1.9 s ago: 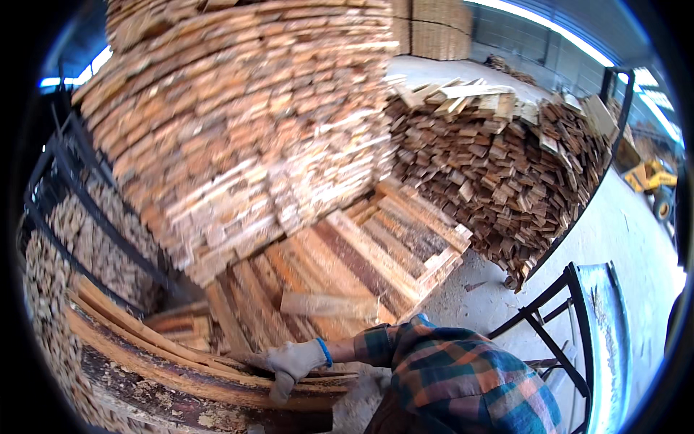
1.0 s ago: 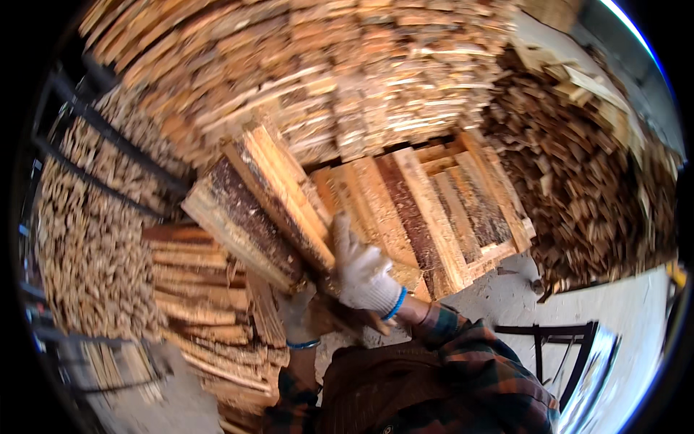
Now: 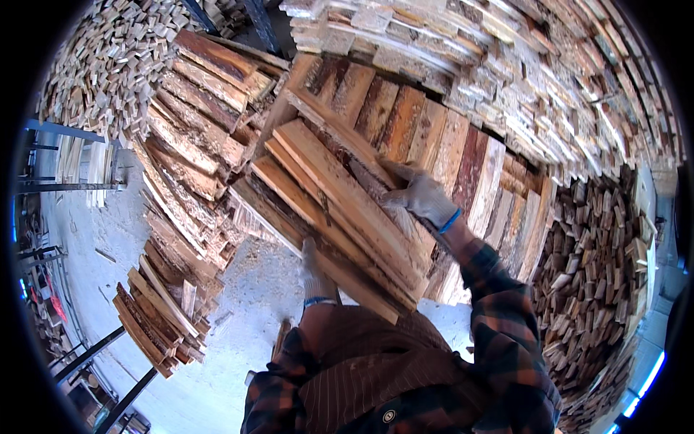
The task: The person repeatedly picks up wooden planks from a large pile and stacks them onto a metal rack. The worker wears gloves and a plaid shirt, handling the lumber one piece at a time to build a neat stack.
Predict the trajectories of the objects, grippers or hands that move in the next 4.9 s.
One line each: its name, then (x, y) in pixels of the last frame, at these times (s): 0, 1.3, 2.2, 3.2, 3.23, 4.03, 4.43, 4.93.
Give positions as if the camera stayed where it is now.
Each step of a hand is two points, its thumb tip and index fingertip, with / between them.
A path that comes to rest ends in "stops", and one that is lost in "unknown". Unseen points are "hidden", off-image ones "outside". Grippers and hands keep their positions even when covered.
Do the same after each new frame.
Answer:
long pale grainy plank: (345, 138) (379, 102) stops
reddish-brown and orange plank: (349, 195) (352, 170) (540, 266) (542, 220) (536, 215) (517, 174) (506, 186) (518, 185)
wide orange plank: (329, 233) (347, 222) (326, 231) (331, 229) (330, 232) (324, 238) (322, 236) (351, 229)
dark bark-covered plank: (317, 244) (325, 232) hidden hidden hidden hidden hidden (339, 239)
long smooth light plank: (309, 252) (319, 240) hidden hidden hidden hidden hidden hidden
left hand: (308, 240)/(317, 232) (342, 223)/(330, 226) (333, 207)/(289, 202) (330, 210)/(290, 217) (330, 210)/(291, 224) (320, 215)/(284, 207) (318, 221)/(280, 214) (349, 217)/(302, 213)
right hand: (385, 198)/(387, 158) (383, 221)/(382, 187) (543, 274)/(542, 263) (537, 271)/(552, 241) (536, 266)/(551, 234) (521, 179)/(521, 157) (516, 196)/(513, 177) (452, 141)/(455, 121)

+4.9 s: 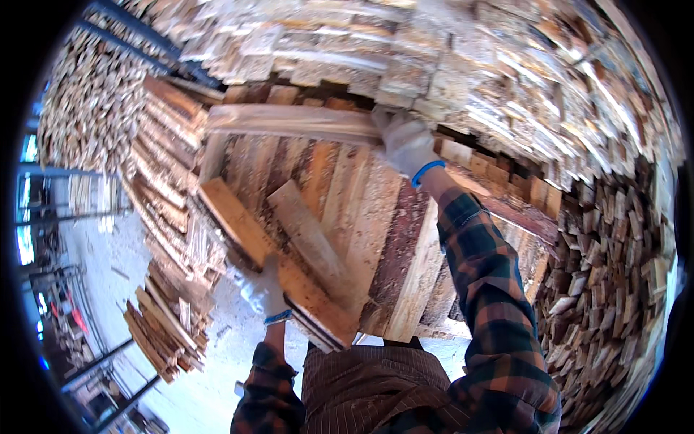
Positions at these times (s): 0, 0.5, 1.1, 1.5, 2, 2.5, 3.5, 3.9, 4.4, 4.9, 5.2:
long pale grainy plank: (298, 122) (294, 126) (284, 135) stops
short tan board: (312, 241) (312, 241) (309, 231) (265, 262) (249, 270) (252, 266) (279, 210) (257, 205) (229, 191) (250, 190) (251, 197)
wide orange plank: (276, 264) (276, 268) (279, 261) (266, 269) (243, 273) (257, 275) stops
dark bark-covered plank: (266, 273) (259, 273) (257, 269) (257, 279) (227, 312) (222, 289) (256, 205) (221, 192) stops
long smooth light plank: hidden hidden (255, 277) (251, 281) hidden hidden (250, 177) (221, 183) (216, 178) stops
left hand: (272, 252)/(228, 251) (254, 268)/(227, 268) (268, 263)/(246, 262) (252, 261)/(249, 252) (221, 320)/(217, 308) (204, 292)/(205, 277) (252, 193)/(260, 189) (217, 180)/(223, 177) (207, 174)/(215, 174) (210, 170)/(212, 170) (212, 170)/(214, 169)
right hand: (385, 152)/(390, 126) (385, 158)/(392, 130) (308, 260)/(319, 209) (267, 294)/(278, 238) (267, 282)/(244, 244) (269, 282)/(263, 236) (274, 200)/(314, 186) (268, 204)/(292, 181) (243, 190)/(262, 166) (268, 184)/(282, 165) (269, 191)/(286, 177)

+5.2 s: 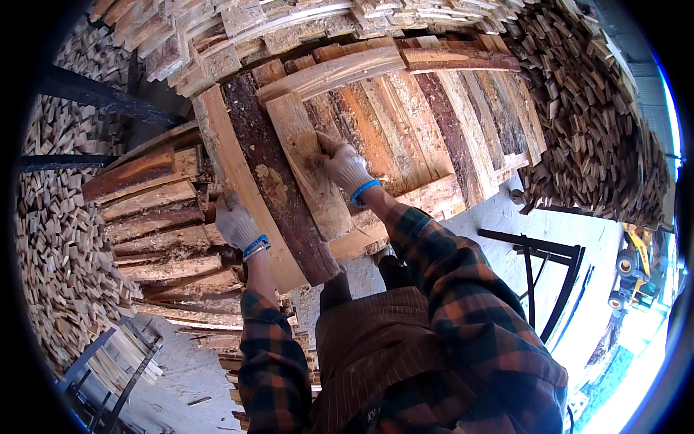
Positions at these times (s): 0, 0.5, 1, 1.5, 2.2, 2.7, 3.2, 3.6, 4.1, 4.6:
long smooth light plank: (241, 193) (229, 197) (233, 195) (248, 209) stops
bunch of brown bark-edged planks: hidden hidden hidden (196, 323) (196, 323) (204, 323) (210, 328) (217, 343) (217, 332) (213, 348)
left hand: (228, 195)/(225, 198) (216, 203)/(212, 204) (221, 207)/(219, 203) (228, 198)/(220, 199) (310, 333)/(303, 344) (252, 324)/(253, 320) (249, 322)/(248, 318) (256, 337)/(262, 330) (247, 353)/(247, 350) (250, 348)/(247, 347)
right hand: (315, 153)/(316, 134) (307, 169)/(306, 141) (345, 93)/(327, 61) (297, 185)/(279, 151) (282, 315)/(263, 291) (264, 333)/(250, 323) (242, 297)/(208, 282) (266, 331)/(254, 312) (254, 313)/(260, 321) (245, 331)/(251, 333)

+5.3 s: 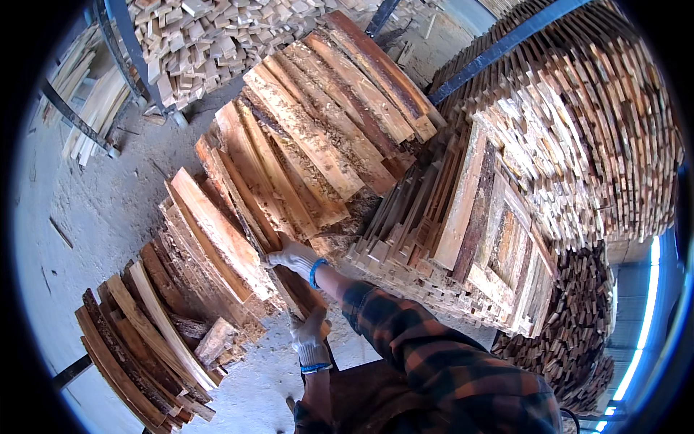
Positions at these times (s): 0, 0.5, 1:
bunch of brown bark-edged planks: (266, 244) (381, 287) (564, 272)
left hand: (324, 310)/(307, 303) (374, 323)/(353, 305) (537, 272)/(530, 262)
right hand: (265, 262)/(282, 240) (364, 300)/(350, 261) (540, 319)/(555, 283)

